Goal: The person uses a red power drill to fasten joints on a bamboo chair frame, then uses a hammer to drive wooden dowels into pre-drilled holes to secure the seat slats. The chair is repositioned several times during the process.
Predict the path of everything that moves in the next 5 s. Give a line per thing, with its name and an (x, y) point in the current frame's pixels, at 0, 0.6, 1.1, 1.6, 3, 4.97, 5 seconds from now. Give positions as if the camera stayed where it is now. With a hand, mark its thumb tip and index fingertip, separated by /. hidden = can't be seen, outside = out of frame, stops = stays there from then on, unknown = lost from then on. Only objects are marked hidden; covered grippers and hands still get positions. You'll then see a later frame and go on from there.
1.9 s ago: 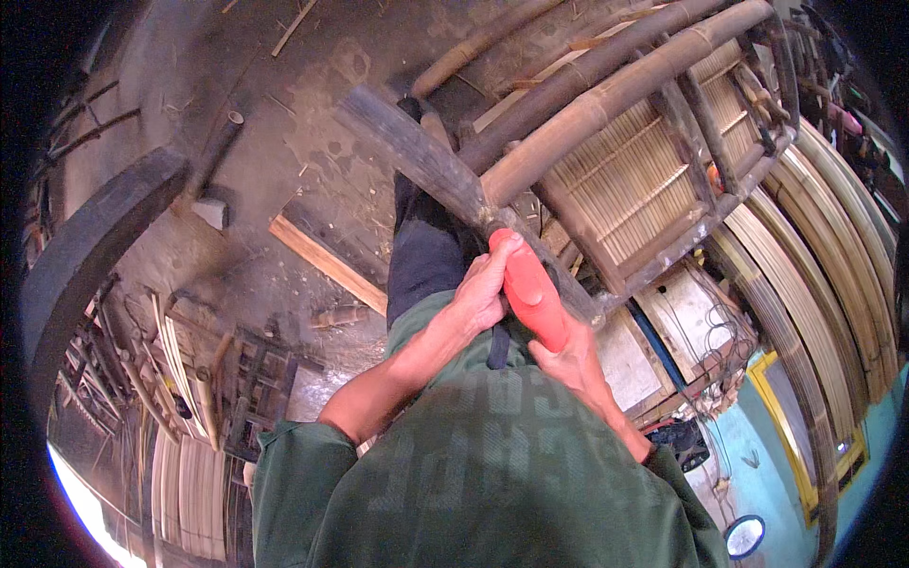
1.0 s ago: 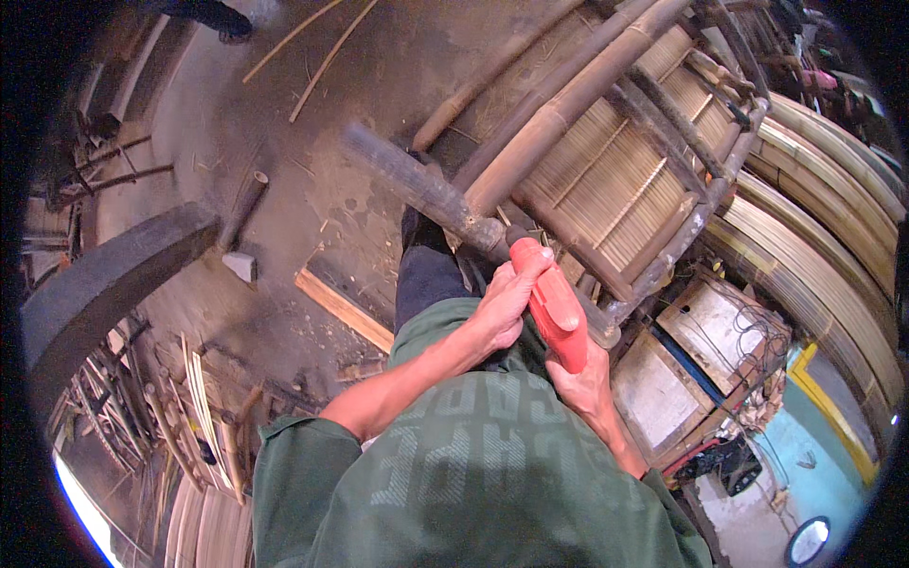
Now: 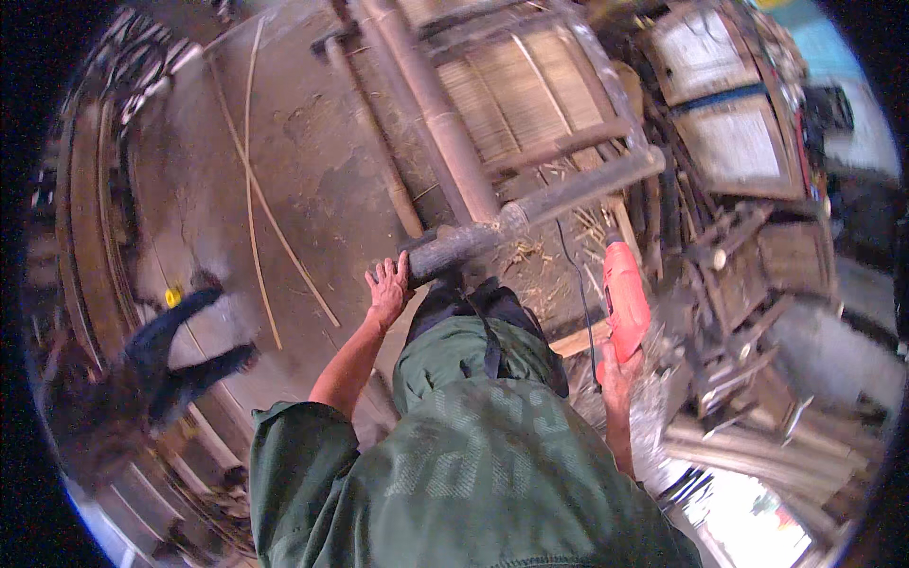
red power drill: (625, 301) (610, 371) (636, 351) (615, 329) (570, 293) (540, 237) (540, 237)
left hand: (411, 295)/(403, 253) (398, 280)/(391, 236) (403, 276)/(393, 237) (531, 222)/(514, 187) unknown
right hand: (607, 340)/(616, 327) (568, 385)/(569, 379) (598, 373)/(607, 360) (590, 360)/(593, 353) (553, 309)/(554, 298) (549, 260)/(558, 251) (561, 270)/(571, 262)

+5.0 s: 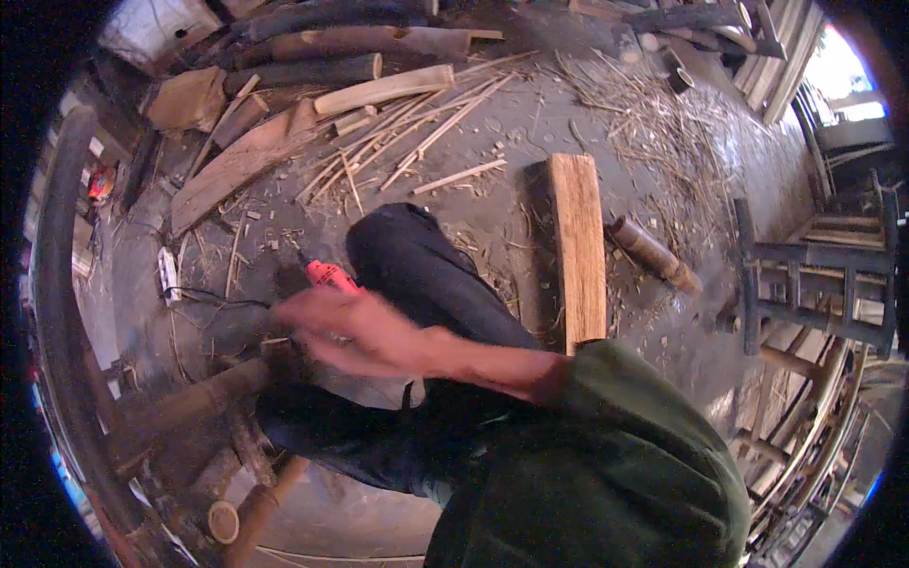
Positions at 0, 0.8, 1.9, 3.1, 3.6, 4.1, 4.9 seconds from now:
red power drill: (330, 277) (330, 277) (330, 277) (330, 277) (330, 277) (330, 277) (351, 262)
short bamboo mallet: (655, 254) (640, 256) hidden hidden (111, 336) (474, 222) (445, 257)
right hand: (316, 341)/(290, 315) (619, 219)/(630, 216) unknown

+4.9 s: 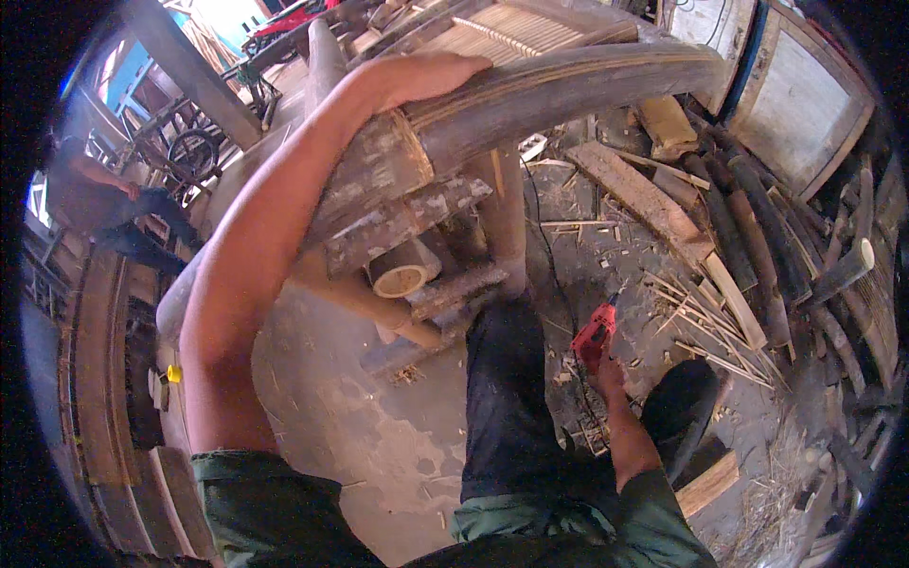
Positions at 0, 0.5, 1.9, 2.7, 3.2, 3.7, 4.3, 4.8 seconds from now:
red power drill: (595, 335) (612, 294) (615, 325) (617, 320) (622, 320) (626, 308) (599, 308) (584, 281)
left hand: (482, 72)/(474, 83) (488, 70)/(482, 75) (444, 71)/(463, 53) unknown
right hand: (585, 376)/(601, 338) (620, 330)/(624, 326) (592, 420)/(599, 362) (595, 415)/(596, 357) (599, 419)/(604, 369) (602, 409)/(602, 368) (581, 396)/(583, 363) (574, 379)/(575, 349)

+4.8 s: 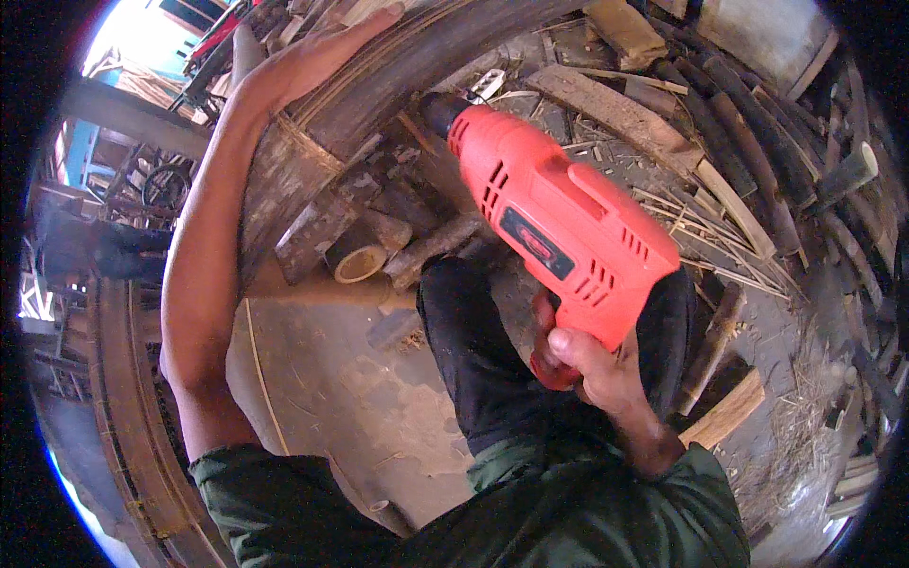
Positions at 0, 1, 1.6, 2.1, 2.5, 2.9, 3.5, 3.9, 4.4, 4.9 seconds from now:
red power drill: (557, 220) (415, 417) (378, 425) (396, 427) (390, 446) (397, 433) (415, 415) (427, 404) (424, 420) (416, 414)
right hand: (557, 334)/(556, 299) (464, 491)/(460, 428) (430, 515)/(424, 427) (421, 487)/(423, 434) (419, 501)/(426, 446) (414, 497)/(422, 449) (425, 489)/(429, 460) (433, 483)/(434, 467) (434, 479)/(432, 459) (434, 477)/(435, 455)

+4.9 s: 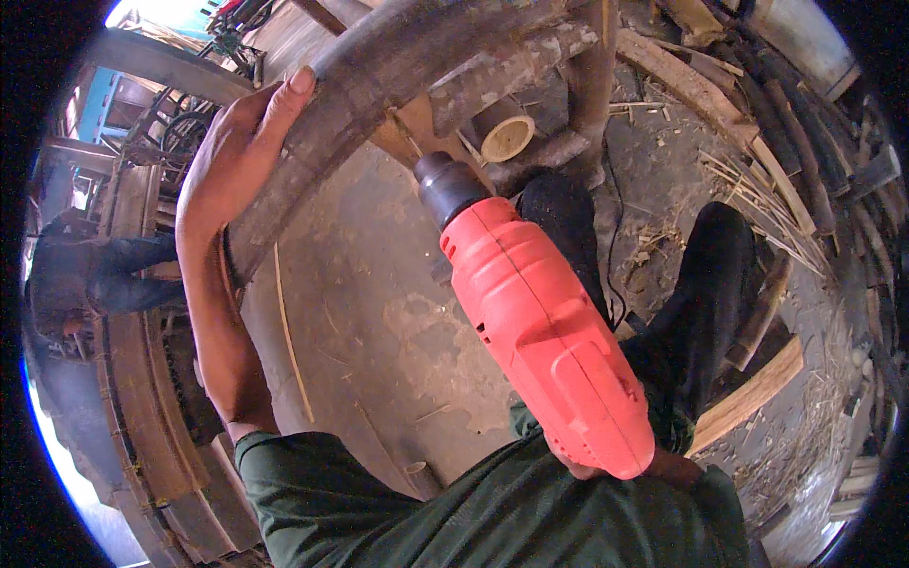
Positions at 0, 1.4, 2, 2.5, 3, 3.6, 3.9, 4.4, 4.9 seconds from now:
red power drill: (543, 329) (815, 251) hidden (671, 166) (670, 172) (687, 158) (687, 158) (687, 158) (728, 200)
left hand: (308, 66)/(295, 106) (288, 84)/(275, 104) (253, 109)/(246, 118) outside (387, 4)/outside outside (468, 29)/outside (495, 12)/(427, 6) (466, 13)/(403, 3)
right hand: (546, 414)/(545, 387) (749, 335)/(768, 302) (852, 125)/(863, 123) (698, 186)/(686, 160) (691, 195)/(682, 167) (670, 286)/(665, 270) (646, 354)/(643, 346) (661, 303)/(665, 302) (681, 219)/(683, 201)

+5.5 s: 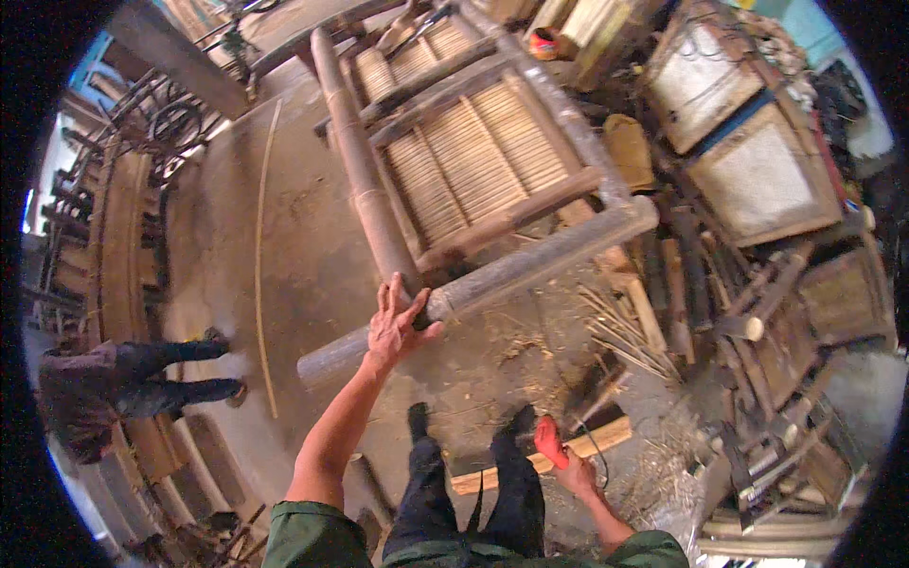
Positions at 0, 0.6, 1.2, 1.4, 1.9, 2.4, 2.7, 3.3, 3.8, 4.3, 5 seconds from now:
red power drill: (550, 442) (868, 180) (598, 117) (684, 156) (608, 8) hidden hidden (203, 185) (234, 147) (267, 104) (300, 95)
left hand: (438, 328)/(426, 293) (328, 469)/(323, 461) (317, 463)/(324, 464) (331, 464)/(338, 465) (306, 374)/(315, 374) (312, 466)/(319, 465) (274, 452)/(279, 458) (224, 293)/(236, 298) (282, 148)/(294, 158) (315, 113)/(320, 120) (341, 114)/(346, 118)
right hand: (556, 464)/(565, 452) (837, 261)/(884, 240) (606, 171)/(634, 137) (704, 207)/(717, 169) (637, 54)/(655, 11) unknown

